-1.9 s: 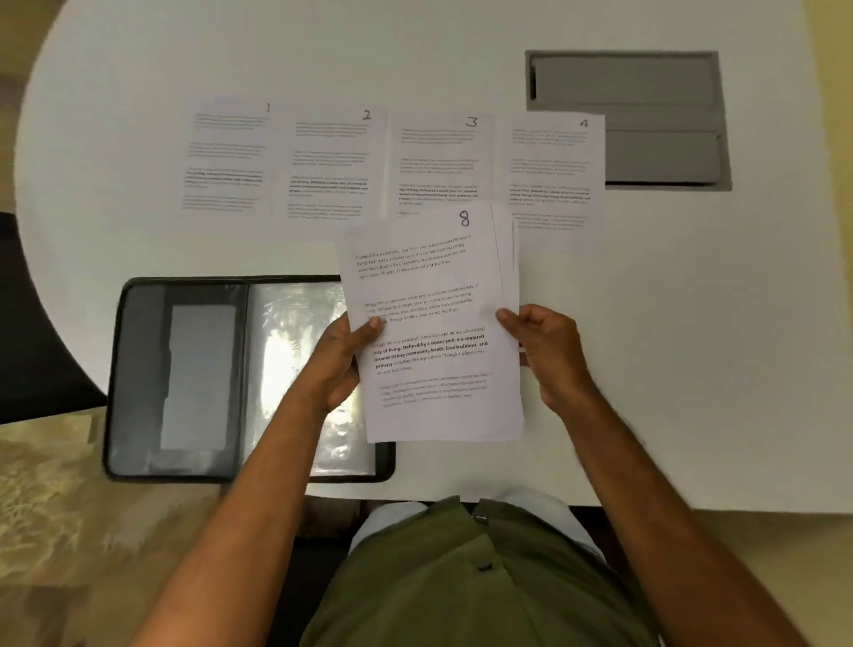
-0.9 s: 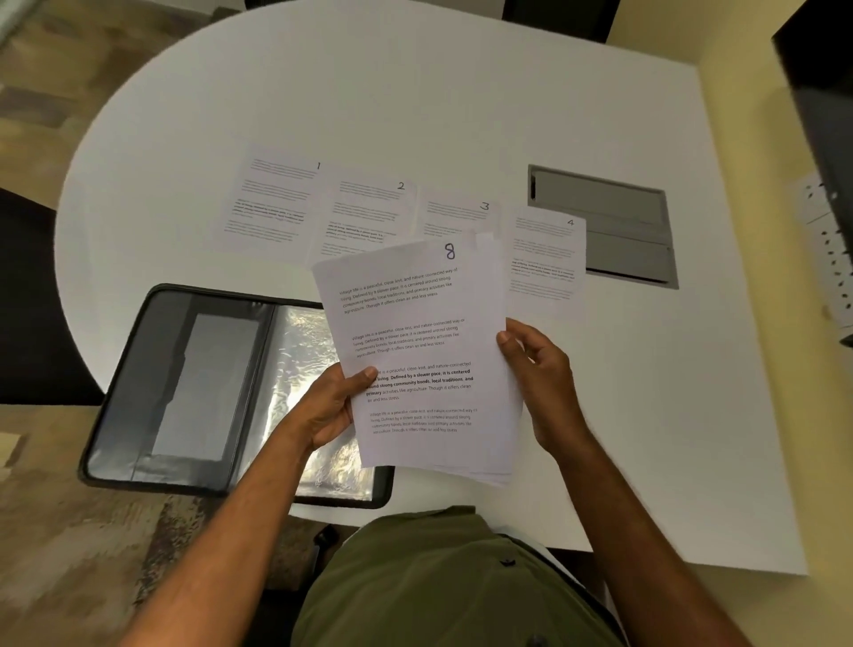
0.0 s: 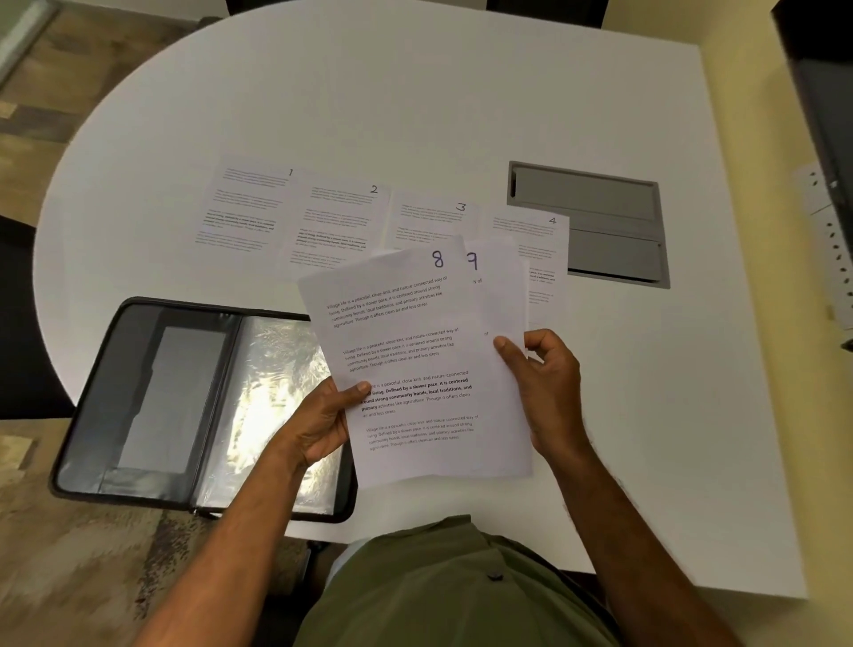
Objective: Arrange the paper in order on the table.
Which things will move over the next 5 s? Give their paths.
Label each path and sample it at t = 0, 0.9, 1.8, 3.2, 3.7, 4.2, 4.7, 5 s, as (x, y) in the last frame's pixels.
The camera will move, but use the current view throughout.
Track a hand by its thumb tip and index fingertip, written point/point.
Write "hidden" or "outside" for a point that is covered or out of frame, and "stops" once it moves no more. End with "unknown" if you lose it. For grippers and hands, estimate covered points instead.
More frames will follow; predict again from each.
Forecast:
printed sheet numbered 5: hidden hidden hidden hidden (489, 358) (493, 356) (538, 348) (585, 333)
printed sheet numbered 8: (407, 360) (412, 370) (403, 368) (400, 369) (399, 366) (408, 367) (425, 361) (448, 348)
left hand: (370, 391)/(382, 365) (375, 395)/(386, 371) (373, 393)/(383, 368) (368, 398)/(383, 372) (370, 395)/(381, 369) (375, 399)/(386, 374) (398, 380)/(402, 359) (420, 370)/(422, 349)
right hand: (502, 339)/(509, 346) (488, 347)/(514, 369) (482, 349)/(515, 370) (481, 357)/(480, 352) (498, 348)/(527, 373) (511, 341)/(514, 344) (572, 327)/(573, 326) (624, 324)/(629, 333)

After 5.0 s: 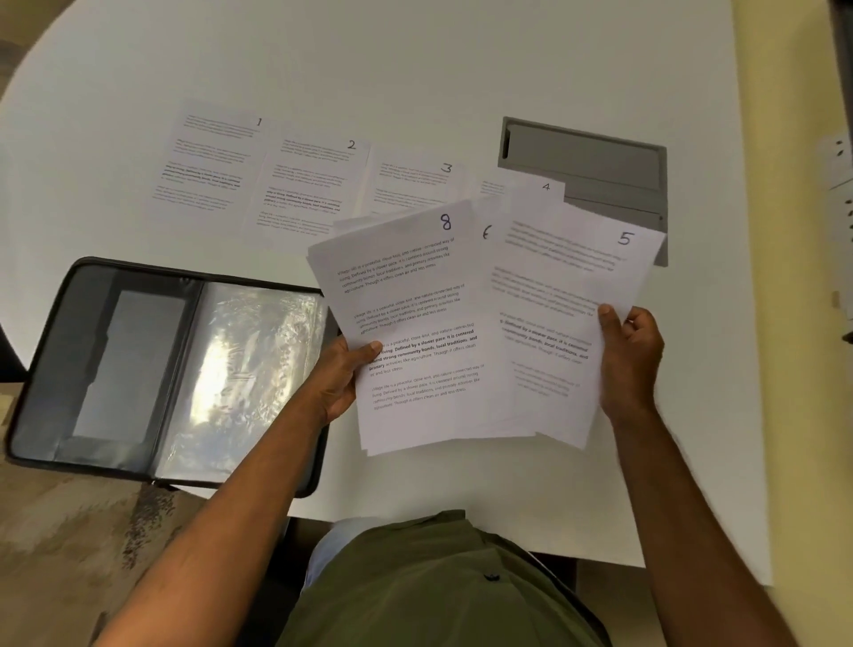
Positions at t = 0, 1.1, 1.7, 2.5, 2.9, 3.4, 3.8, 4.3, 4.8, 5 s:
printed sheet numbered 5: (560, 317) (612, 267) (605, 258) stops
printed sheet numbered 6: (482, 320) (541, 281) (553, 284) (596, 311) (663, 300) (692, 294) (701, 288) stops
printed sheet numbered 8: (413, 327) (471, 303) (483, 301) (497, 312) (516, 307) (519, 313) (517, 318) (512, 320) stops
left hand: (382, 350)/(385, 327) (444, 312)/(446, 299) (455, 311)/(456, 300) (472, 329)/(477, 313) (487, 323)/(488, 310) (493, 319)/(492, 310) (492, 321)/(489, 312) (487, 324)/(486, 315) stops
right hand: (606, 308)/(610, 319) (662, 247)/(666, 250) (655, 248)/(665, 248) (600, 306)/(604, 320) (712, 296)/(709, 303) (704, 287)/(727, 277) (653, 286)/(676, 279) (595, 281)/(618, 264) (636, 285)/(664, 280) (656, 317)/(688, 320)

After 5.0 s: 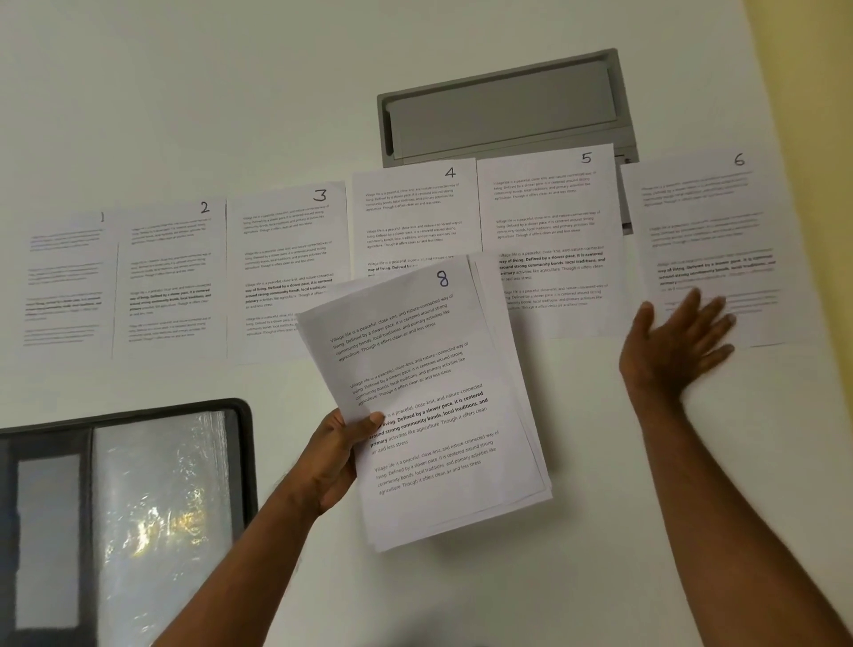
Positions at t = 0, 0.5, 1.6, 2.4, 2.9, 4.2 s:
printed sheet numbered 6: (706, 249) (703, 230) (698, 240) stops
printed sheet numbered 7: hidden hidden (389, 460) (385, 470) (355, 475) (359, 458)
printed sheet numbered 8: (424, 398) (424, 397) (216, 592) (76, 633) (67, 639) (87, 641)
left hand: (383, 421)/(390, 400) (381, 421)/(389, 399) (210, 600)/(232, 550) outside/(91, 605) outside/(78, 619) outside/(101, 612)
right hand: (649, 311)/(701, 300) (638, 288)/(692, 278) (354, 559)/(363, 579) (378, 538)/(396, 522) (315, 544)/(336, 501) (243, 519)/(246, 500)

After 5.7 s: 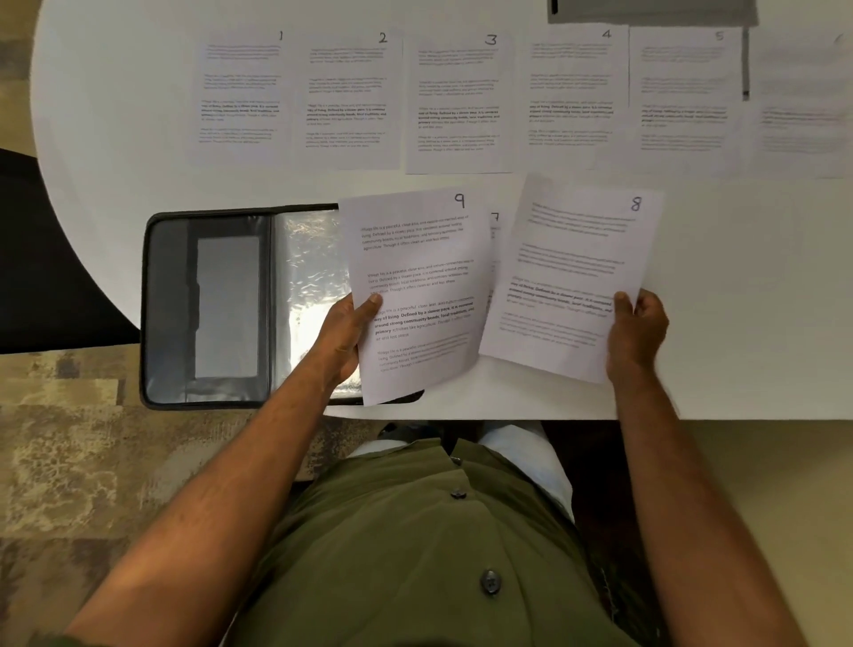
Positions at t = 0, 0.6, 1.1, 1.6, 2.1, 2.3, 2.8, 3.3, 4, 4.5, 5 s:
printed sheet numbered 9: (418, 293) (433, 297) (445, 291) (479, 277) (475, 284) (494, 288) (583, 278) (713, 270) (694, 281) stops
printed sheet numbered 10: hidden hidden hidden hidden hidden hidden (504, 255) (601, 275) (586, 277) (605, 272) (663, 260)
left hand: (383, 301)/(387, 293) (406, 297)/(407, 291) (421, 293)/(421, 287) (437, 273)/(438, 266) (434, 289)/(434, 277) (445, 290)/(447, 282) (518, 295)/(520, 279) (553, 284)/(559, 274) (541, 289)/(548, 279) (563, 282)/(565, 272) (622, 267)/(617, 262)
right hand: (623, 298)/(623, 295) (629, 295)/(629, 295) (626, 289)/(648, 283) (564, 271)/(554, 282) (536, 300)/(545, 306) (556, 306)/(559, 313) (659, 297)/(648, 308) (769, 294)/(760, 303) (756, 296)/(749, 296) (755, 296)/(769, 289) (725, 286)/(712, 289)

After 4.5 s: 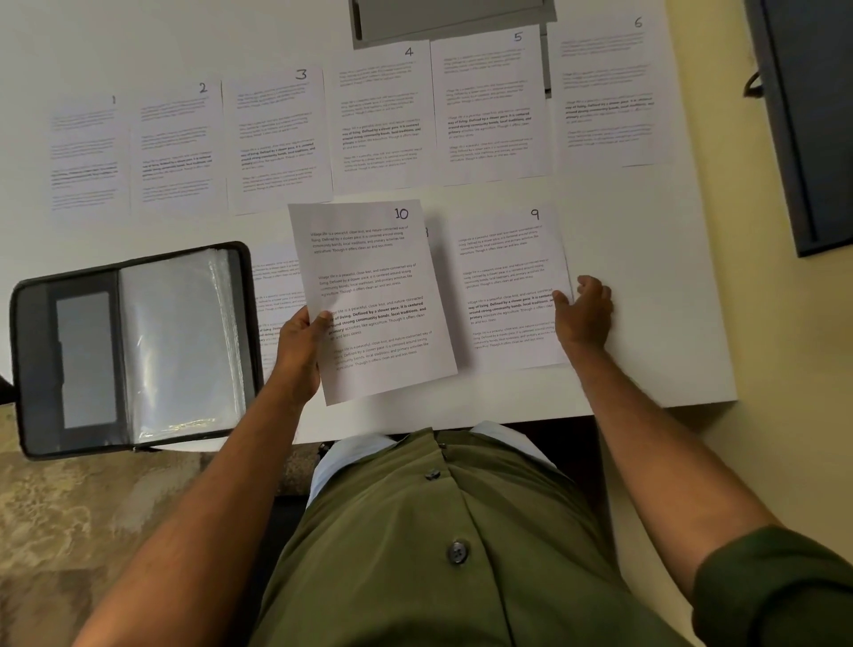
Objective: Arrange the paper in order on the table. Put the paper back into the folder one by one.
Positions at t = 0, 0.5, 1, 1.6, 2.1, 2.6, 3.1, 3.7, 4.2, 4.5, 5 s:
printed sheet numbered 10: (373, 299) (425, 281) (534, 253) (630, 266) (627, 278) (630, 278) (621, 277) stops
left hand: (329, 314)/(337, 304) (381, 294)/(388, 288) (405, 299)/(416, 290) (442, 329)/(431, 291) (442, 350)/(435, 305) (439, 351)/(435, 306) (416, 329)/(401, 280) (215, 296)/(193, 253) (84, 282)/(49, 245) (45, 270)/(2, 239) (38, 223)/(7, 199)
right hand: (559, 297)/(578, 287) (492, 299)/(491, 301) (587, 294)/(591, 280) (688, 292)/(693, 281) (604, 300)/(639, 271) (591, 302)/(631, 272) (559, 285)/(602, 252) (350, 242)/(383, 203) (195, 226)/(218, 179) (127, 207)/(146, 160) (76, 161)/(95, 118)

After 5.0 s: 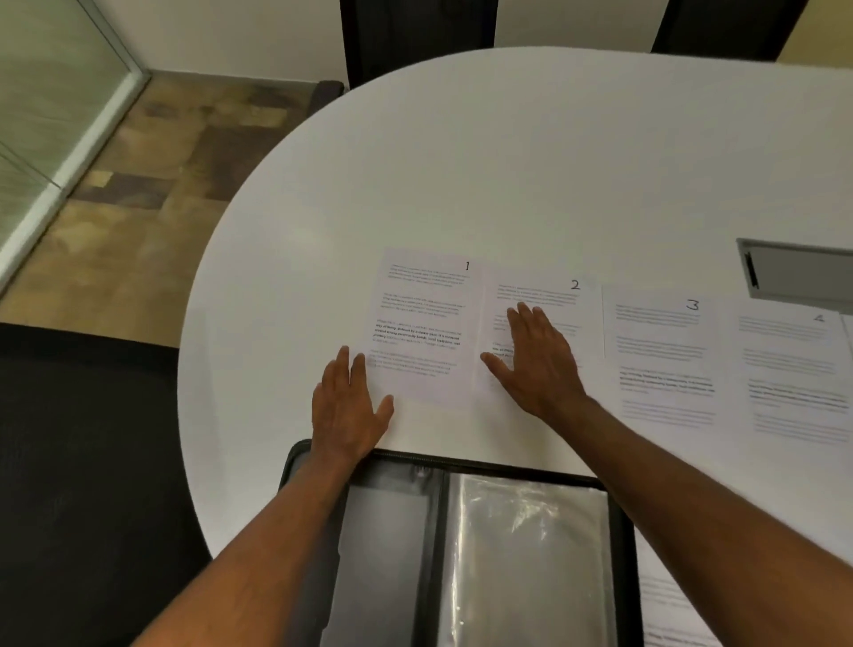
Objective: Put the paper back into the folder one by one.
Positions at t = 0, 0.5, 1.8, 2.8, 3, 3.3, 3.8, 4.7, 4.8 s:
printed sheet numbered 1: (420, 324) (420, 324) (459, 327) (621, 550) (674, 558) (714, 580) (710, 569) (742, 511) (765, 491)
left hand: (388, 396)/(355, 355) (399, 367)/(369, 334) (405, 352)/(390, 350) (521, 586)/(527, 586) (512, 563)/(517, 563) (507, 537)/(505, 494) (494, 549)/(515, 496) (514, 530)/(520, 489) (519, 523)/(520, 487)
right hand: (488, 351)/(519, 308) (441, 300)/(473, 257) (497, 328)/(498, 319) (695, 604)/(690, 571) (745, 623)/(751, 597) outside/(790, 618) (769, 644)/(794, 614) (774, 573)/(788, 561) (781, 561)/(797, 546)

